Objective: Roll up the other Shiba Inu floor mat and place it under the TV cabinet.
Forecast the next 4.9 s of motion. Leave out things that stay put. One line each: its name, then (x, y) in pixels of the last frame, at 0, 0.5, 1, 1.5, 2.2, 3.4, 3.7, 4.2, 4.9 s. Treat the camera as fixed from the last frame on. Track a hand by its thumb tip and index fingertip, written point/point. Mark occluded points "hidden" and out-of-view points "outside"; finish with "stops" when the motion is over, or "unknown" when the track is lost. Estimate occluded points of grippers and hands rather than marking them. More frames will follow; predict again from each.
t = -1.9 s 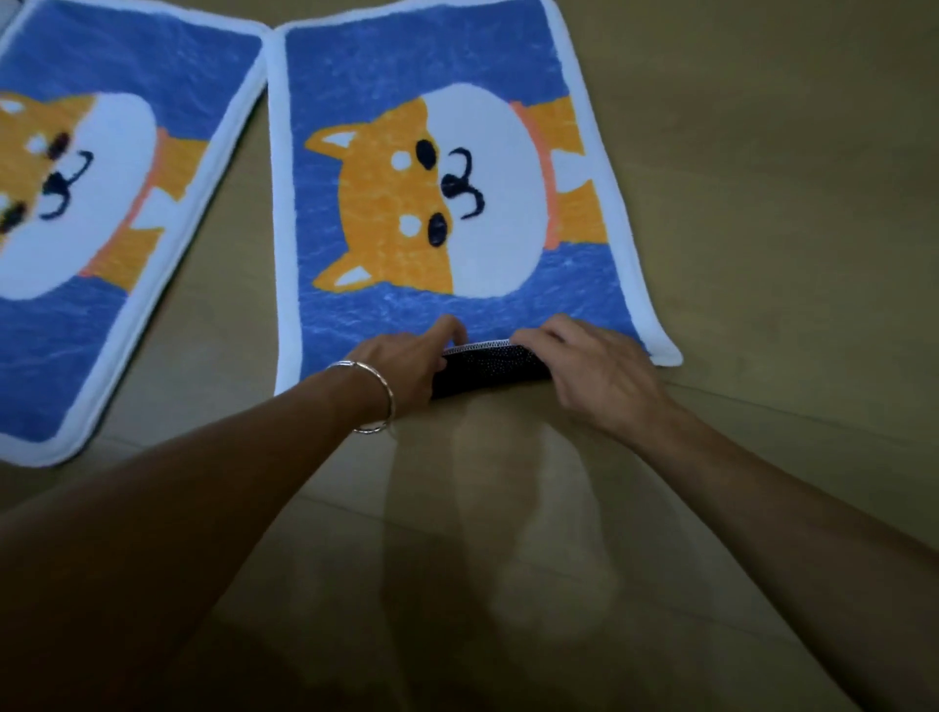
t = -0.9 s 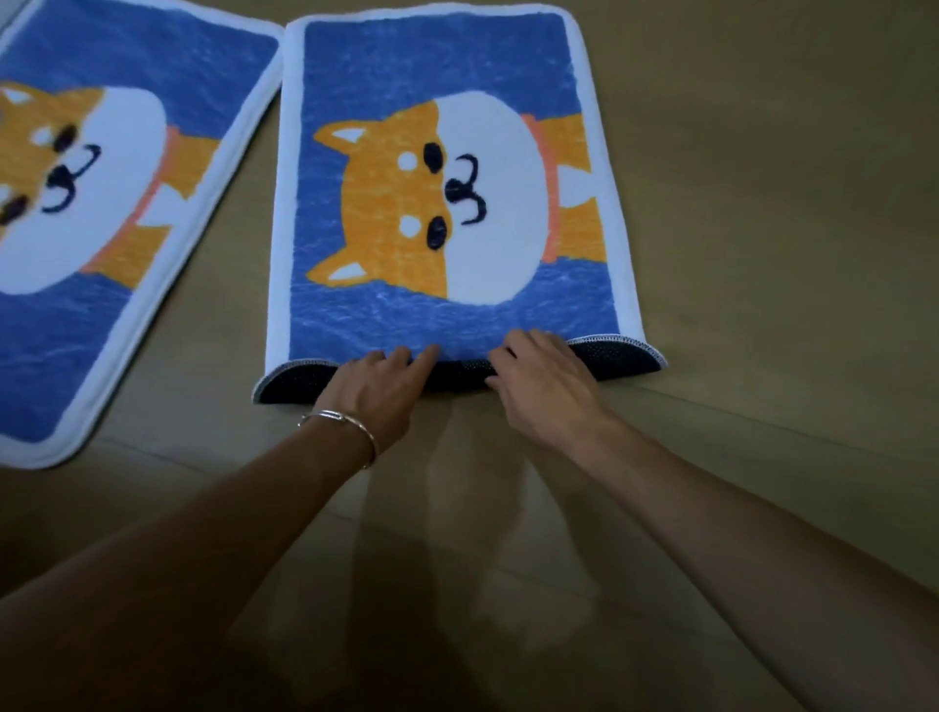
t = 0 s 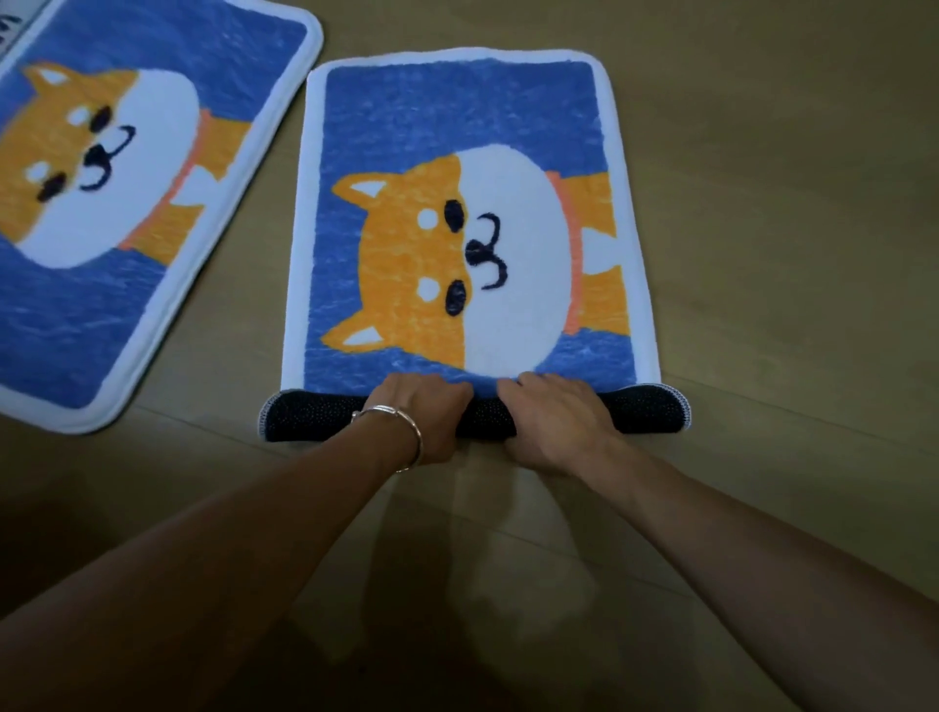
blue Shiba Inu floor mat: (469, 250) (471, 253) (473, 259) (478, 265) (489, 278) (485, 294) (487, 298) (489, 300) (490, 313)
left hand: (459, 420)/(460, 394) (459, 416)/(463, 389) (469, 420)/(468, 392) (464, 427)/(473, 398) (485, 442)/(496, 373) (478, 449)/(499, 388) (477, 444)/(489, 382) (481, 426)/(484, 380) (481, 458)/(502, 344)
right hand: (508, 428)/(504, 401) (520, 415)/(502, 388) (516, 422)/(511, 391) (523, 413)/(513, 386) (523, 437)/(516, 397) (530, 422)/(516, 385) (517, 440)/(504, 378) (517, 454)/(507, 363) (525, 434)/(522, 381)

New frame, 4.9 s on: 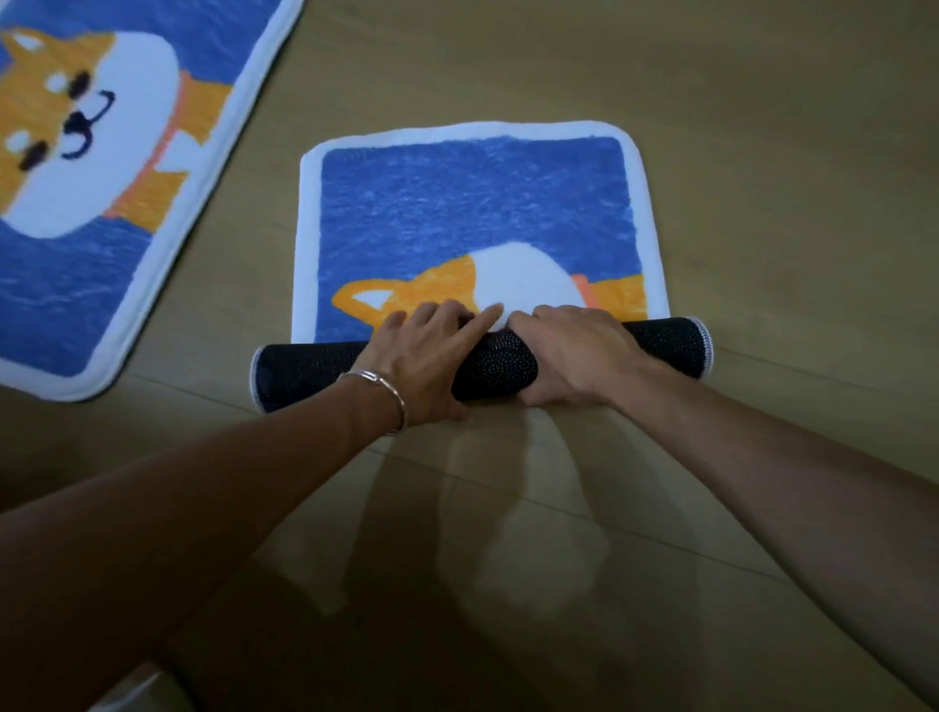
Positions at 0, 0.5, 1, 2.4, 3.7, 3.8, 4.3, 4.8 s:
blue Shiba Inu floor mat: (478, 272) (483, 275) (488, 284) (495, 311) (498, 344) (501, 352) (496, 365) (495, 375)
left hand: (472, 417)/(491, 303) (469, 410)/(486, 298) (474, 412)/(491, 292) (491, 392)/(486, 303) (484, 425)/(498, 306) (481, 424)/(495, 316) (489, 421)/(482, 281) (483, 439)/(465, 336)
right hand: (516, 392)/(512, 340) (514, 394)/(507, 339) (507, 393)/(505, 332) (511, 376)/(513, 314) (515, 407)/(510, 330) (517, 411)/(513, 350) (516, 421)/(500, 344) (502, 439)/(503, 305)

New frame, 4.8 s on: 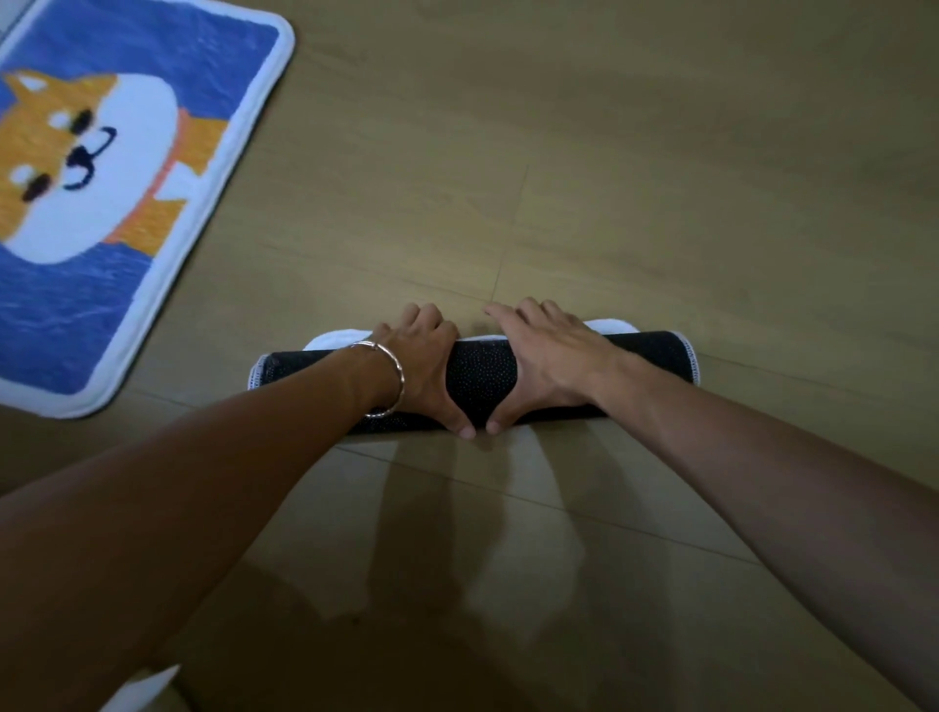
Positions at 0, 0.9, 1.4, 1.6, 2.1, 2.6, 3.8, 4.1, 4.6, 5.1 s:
blue Shiba Inu floor mat: (478, 379) (479, 404) (692, 233) hidden hidden hidden hidden hidden hidden hidden
left hand: (469, 438)/(450, 344) (457, 433)/(452, 353) (489, 383)/(506, 266) unknown
right hand: (486, 436)/(484, 314) (485, 436)/(512, 354) (542, 433)/(602, 309) unknown

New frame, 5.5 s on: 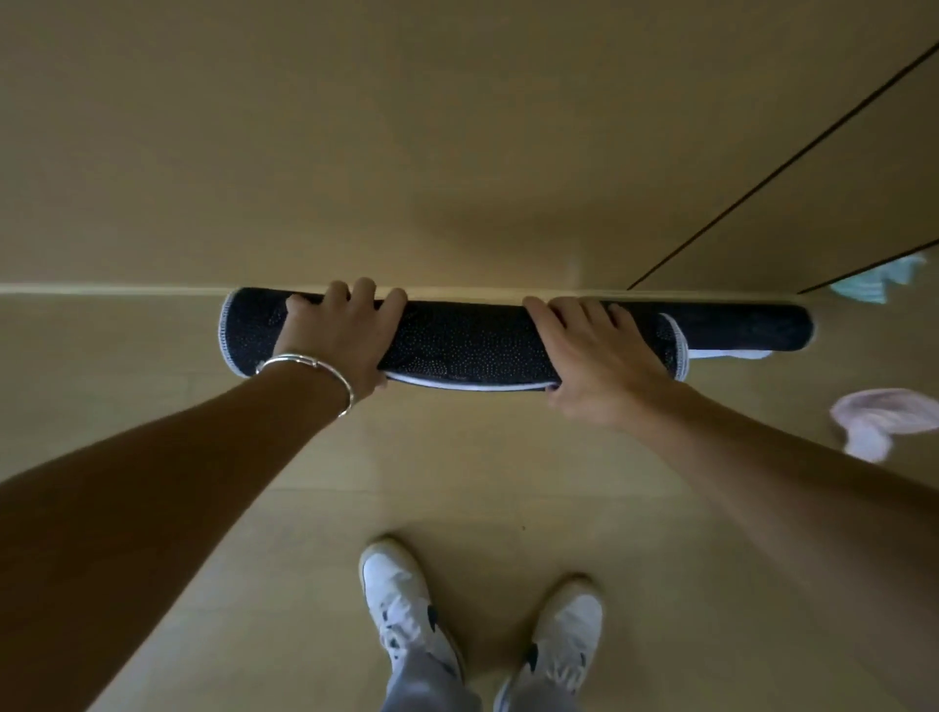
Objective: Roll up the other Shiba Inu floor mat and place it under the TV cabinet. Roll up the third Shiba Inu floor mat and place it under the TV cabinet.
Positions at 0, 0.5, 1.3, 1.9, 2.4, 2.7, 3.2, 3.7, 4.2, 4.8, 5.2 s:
left hand: (392, 374)/(390, 297) (414, 342)/(412, 305) (425, 354)/(430, 329) unknown
right hand: (551, 386)/(529, 298) (510, 350)/(498, 302) (518, 347)/(514, 311) unknown

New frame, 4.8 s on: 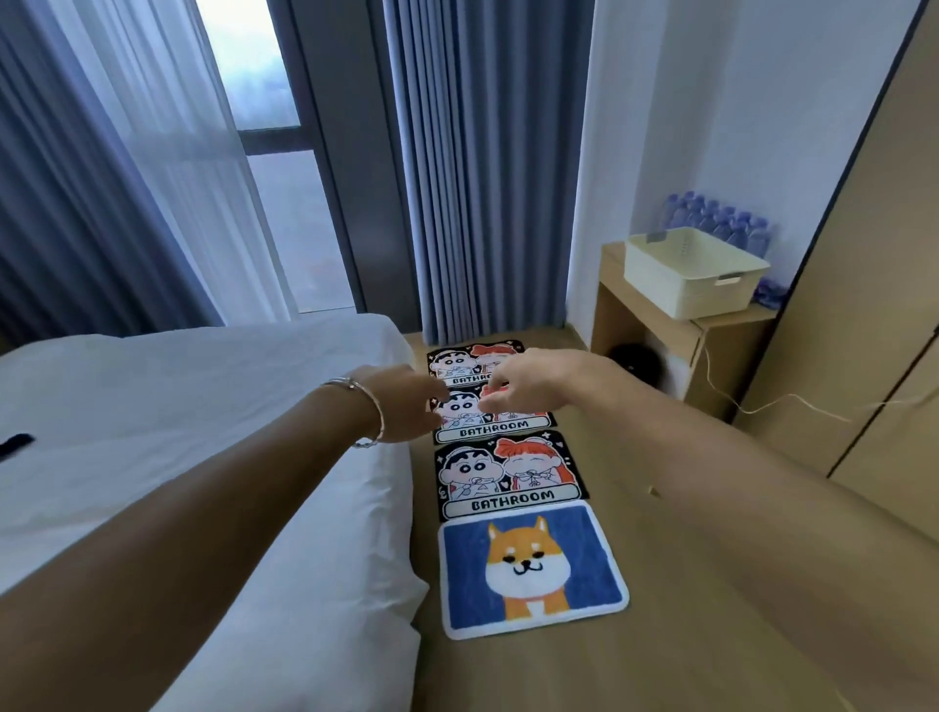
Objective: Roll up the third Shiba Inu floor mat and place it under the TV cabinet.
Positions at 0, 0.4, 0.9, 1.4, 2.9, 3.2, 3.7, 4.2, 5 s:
blue Shiba Inu floor mat: (528, 567) (528, 567) (528, 567) (528, 567) (570, 589) (582, 591) (573, 596) (568, 597) (565, 599)
left hand: (447, 414)/(454, 393) (440, 396)/(453, 387) (471, 485)/(482, 479) (474, 600)/(481, 590) (519, 668)/(535, 635) (524, 667)/(538, 644) (526, 654)/(529, 651) (531, 653)/(532, 647) (533, 661)/(543, 662)
right hand: (473, 404)/(493, 398) (459, 391)/(479, 398) (485, 495)/(500, 507) (504, 626)/(508, 626) (606, 688)/(597, 677) (611, 708)/(614, 669) (558, 686)/(560, 676) (554, 673)/(560, 668) (560, 693)/(563, 682)

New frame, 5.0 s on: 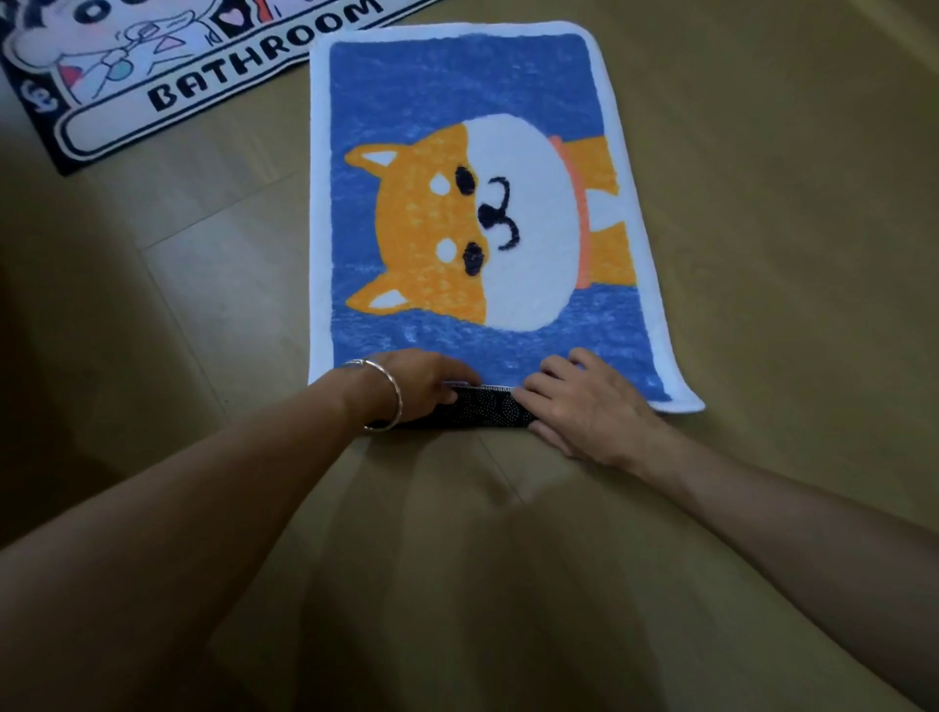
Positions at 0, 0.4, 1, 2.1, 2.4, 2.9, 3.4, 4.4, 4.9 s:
blue Shiba Inu floor mat: (484, 228) (482, 223) (481, 234) (468, 266) stops
left hand: (454, 390)/(479, 378) (443, 424)/(449, 382) (466, 398)/(473, 352) (442, 448)/(456, 409) (445, 430)/(454, 401) (443, 421)/(453, 393) (455, 425)/(450, 395) (459, 410)/(453, 370) (466, 417)/(460, 363)
right hand: (538, 423)/(538, 397) (541, 395)/(517, 375) (551, 395)/(540, 380) (531, 438)/(522, 407) (526, 427)/(513, 406) (521, 425)/(509, 396) (506, 434)/(500, 390) (496, 447)/(495, 357) (502, 438)/(501, 362)

